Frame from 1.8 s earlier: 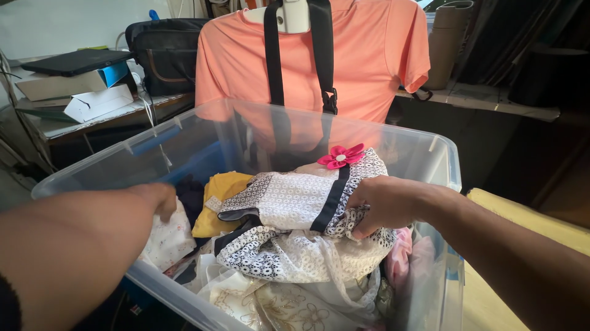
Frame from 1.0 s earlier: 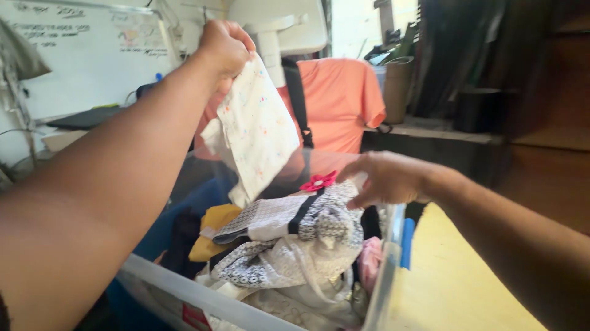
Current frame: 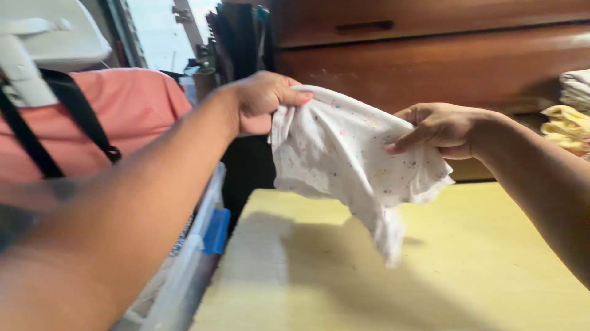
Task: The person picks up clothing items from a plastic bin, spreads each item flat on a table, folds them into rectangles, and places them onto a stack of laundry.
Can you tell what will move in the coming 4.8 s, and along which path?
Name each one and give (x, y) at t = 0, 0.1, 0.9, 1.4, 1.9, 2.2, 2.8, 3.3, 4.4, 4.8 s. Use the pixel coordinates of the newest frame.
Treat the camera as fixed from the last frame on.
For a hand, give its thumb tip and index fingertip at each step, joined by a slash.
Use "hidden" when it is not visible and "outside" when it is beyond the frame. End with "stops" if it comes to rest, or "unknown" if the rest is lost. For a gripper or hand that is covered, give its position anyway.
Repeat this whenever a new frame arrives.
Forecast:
white printed long-sleeve baby shirt: (355, 152) (362, 151) (372, 213) (370, 255) (367, 273) (380, 233) (371, 270) (369, 273) (375, 254) (373, 256)
left hand: (312, 98)/(324, 104) (325, 106)/(335, 112) (308, 217)/(315, 206) (320, 277)/(331, 277) (312, 228)/(294, 204) (295, 196)/(292, 190) (327, 244)/(309, 223) (327, 209)/(311, 191) (283, 204)/(291, 202) (353, 192)/(371, 159)
right hand: (391, 150)/(373, 143) (416, 148)/(397, 140) (455, 231)/(442, 204) (396, 234)/(398, 230) (372, 225)/(370, 215) (421, 166)/(418, 162) (425, 252)/(429, 248) (374, 210)/(379, 201) (439, 172)/(442, 162) (402, 148)/(393, 138)

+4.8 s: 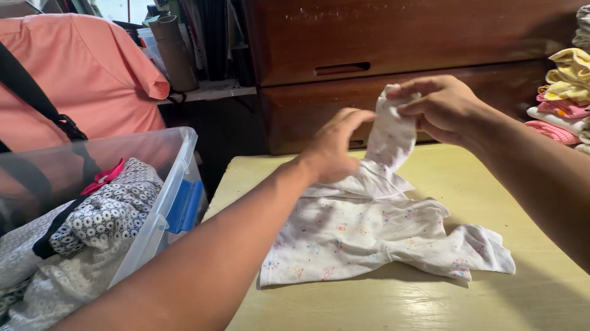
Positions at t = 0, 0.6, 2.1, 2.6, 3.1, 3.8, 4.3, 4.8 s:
white printed long-sleeve baby shirt: (366, 223) (379, 201) (369, 204) (375, 195) (371, 196) (387, 226) (387, 225) (378, 207)
left hand: (348, 158)/(369, 120) (324, 184)/(319, 182) (306, 182)/(292, 154) (306, 162)/(302, 149) (311, 188)/(297, 181) (283, 198)/(295, 168) (302, 174)/(299, 170) (283, 163)/(283, 156)
right hand: (403, 107)/(394, 95) (440, 73)/(438, 49) (391, 170)/(416, 183) (406, 147)/(406, 144) (401, 195)/(411, 178) (412, 172)/(436, 181) (412, 180)/(422, 176) (412, 164)/(414, 157)

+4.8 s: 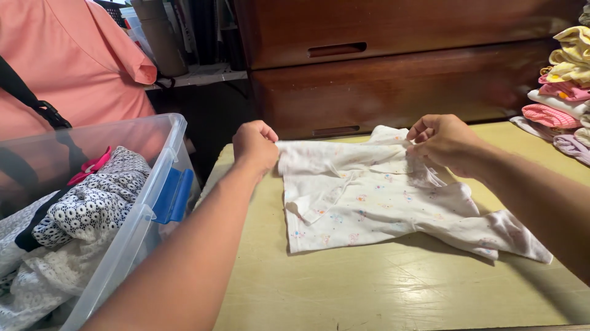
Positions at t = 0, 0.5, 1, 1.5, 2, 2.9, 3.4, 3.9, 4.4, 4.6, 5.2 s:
white printed long-sleeve baby shirt: (373, 195) (375, 197) (380, 195) (389, 187) (386, 182) (391, 191) (386, 188) (375, 191) (367, 191) (366, 190) (367, 179)
left hand: (275, 151)/(275, 143) (330, 206)/(314, 198) (321, 214)/(307, 191) (330, 208)/(310, 181) (312, 167)/(318, 170) (347, 245)/(341, 219) (324, 234)/(319, 236) (316, 195)/(303, 190) (287, 163)/(272, 161) (285, 155)/(278, 152) (285, 115)/(281, 122)
right hand: (408, 150)/(411, 142) (392, 187)/(401, 174) (418, 179)/(428, 170) (422, 137)/(415, 146) (438, 158)/(425, 162) (519, 235)/(528, 214) (482, 151)/(458, 131) (427, 190)/(412, 181) (392, 151)/(415, 161) (394, 148)/(403, 150) (408, 107)/(411, 111)

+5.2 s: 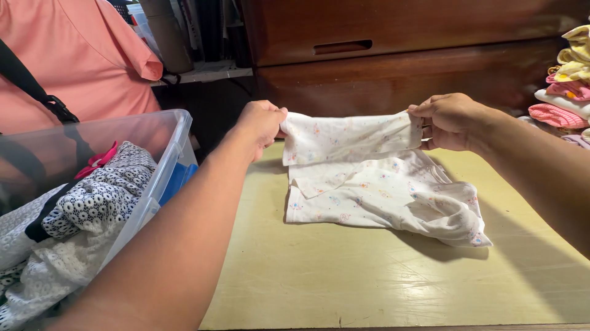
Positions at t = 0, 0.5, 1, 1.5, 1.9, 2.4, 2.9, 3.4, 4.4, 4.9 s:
white printed long-sleeve baby shirt: (369, 179) (375, 184) (376, 187) (373, 186) (366, 183) (359, 175) (359, 180) (359, 186) stops
left hand: (287, 114)/(284, 122) (302, 133)/(300, 124) (292, 154)/(292, 136) (299, 146)/(283, 136) (290, 134)/(290, 136) (290, 137)/(294, 143) (281, 127)/(282, 135) (307, 129)/(293, 127) (291, 136)/(277, 130) (303, 210)/(284, 188)
right hand: (412, 107)/(414, 112) (419, 126)/(408, 126) (412, 170)/(414, 169) (399, 135)/(394, 130) (411, 142)/(413, 138) (424, 85)/(416, 84) (353, 94)/(365, 83) (377, 141)/(371, 129) (403, 153)/(412, 146) (410, 193)/(414, 179)

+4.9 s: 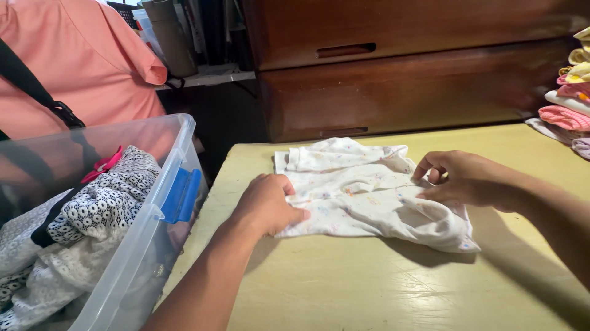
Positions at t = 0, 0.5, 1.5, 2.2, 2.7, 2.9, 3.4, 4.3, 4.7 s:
white printed long-sleeve baby shirt: (367, 193) (373, 207) (371, 209) (369, 208) (374, 212) (372, 209) (376, 207) (372, 209) (366, 199)
left hand: (307, 215)/(288, 193) (298, 216)/(290, 210) (320, 228)/(302, 213) (282, 186)/(275, 179) (295, 186)/(280, 169) (298, 195)/(287, 174) (312, 216)/(295, 173) (288, 173)/(282, 162) (286, 146)/(286, 145)
right hand: (416, 198)/(421, 183) (404, 205)/(403, 183) (312, 138)/(325, 143) (302, 133)/(316, 138) (350, 197)/(343, 179) (389, 166)/(403, 164) (384, 166)/(388, 147) (383, 168)/(385, 152) (383, 157)/(392, 147)

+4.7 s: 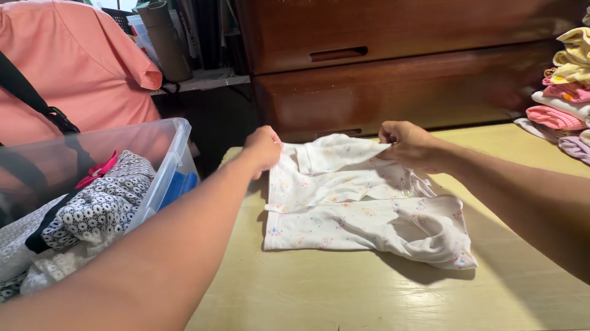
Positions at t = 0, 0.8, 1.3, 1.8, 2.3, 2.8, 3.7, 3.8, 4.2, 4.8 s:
white printed long-sleeve baby shirt: (360, 200) (361, 202) (362, 204) (360, 195) (363, 188) (358, 200) (370, 183) (368, 185) (359, 187) (356, 190)
left hand: (280, 149)/(280, 148) (301, 215)/(293, 206) (306, 224)/(302, 206) (369, 265)/(361, 226) (324, 233)/(341, 218) (279, 237)/(289, 235) (281, 198)/(282, 197) (280, 190)/(283, 194) (278, 181)/(276, 183) (279, 181)/(274, 179)
right hand: (376, 158)/(384, 149) (397, 187)/(408, 188) (414, 191)/(431, 186) (437, 207)/(451, 200) (475, 170)/(463, 153) (482, 211)/(458, 197) (437, 110)/(426, 111) (428, 107)/(417, 114) (402, 138)/(399, 120) (402, 169)/(401, 127)

